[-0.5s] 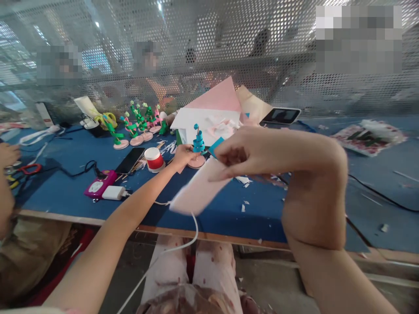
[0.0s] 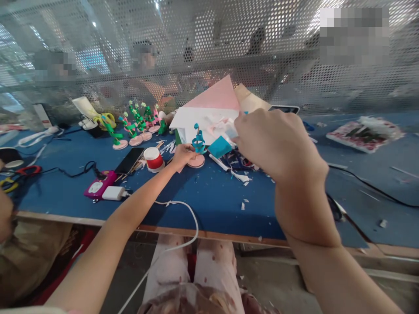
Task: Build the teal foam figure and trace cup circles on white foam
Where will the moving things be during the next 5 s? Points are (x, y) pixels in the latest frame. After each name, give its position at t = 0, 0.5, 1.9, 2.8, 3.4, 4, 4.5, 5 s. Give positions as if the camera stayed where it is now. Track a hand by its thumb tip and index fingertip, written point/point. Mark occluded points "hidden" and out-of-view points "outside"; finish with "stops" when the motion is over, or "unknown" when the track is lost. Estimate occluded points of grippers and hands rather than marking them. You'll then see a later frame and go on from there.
pale pink foam rectangle: (205, 176) (212, 165) (237, 132) (217, 149) (208, 174) (199, 180) (229, 136) (207, 161)
right hand: (227, 148)/(233, 155) (227, 155)/(242, 158) (229, 146)/(249, 154) (230, 152)/(246, 159) (221, 160)/(240, 167) (216, 159)/(233, 165) (224, 144)/(241, 150) (225, 148)/(242, 156)

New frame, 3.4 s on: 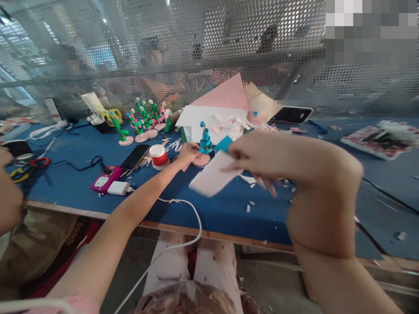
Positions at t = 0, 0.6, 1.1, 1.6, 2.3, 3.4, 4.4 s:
pale pink foam rectangle: (215, 174) (205, 179) (238, 135) (214, 160) (218, 158) (210, 166) (228, 143)
right hand: (229, 159)/(249, 167) (224, 158)/(241, 165) (233, 143)/(250, 150) (233, 147)/(252, 156) (241, 146)/(258, 152) (230, 156)/(240, 159) (221, 158)/(237, 165)

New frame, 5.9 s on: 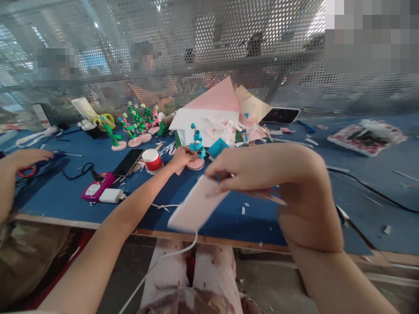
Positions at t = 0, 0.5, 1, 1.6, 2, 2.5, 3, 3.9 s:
pale pink foam rectangle: (196, 205) (201, 203) (205, 201) (200, 183) (200, 181) (228, 131) (205, 171) (210, 164)
right hand: (219, 171)/(226, 177) (232, 145)/(236, 153) (230, 160)/(235, 163) (224, 160)/(228, 170) (225, 164)/(232, 169) (242, 140)/(243, 145) (226, 162)/(233, 168) (222, 159)/(233, 166)

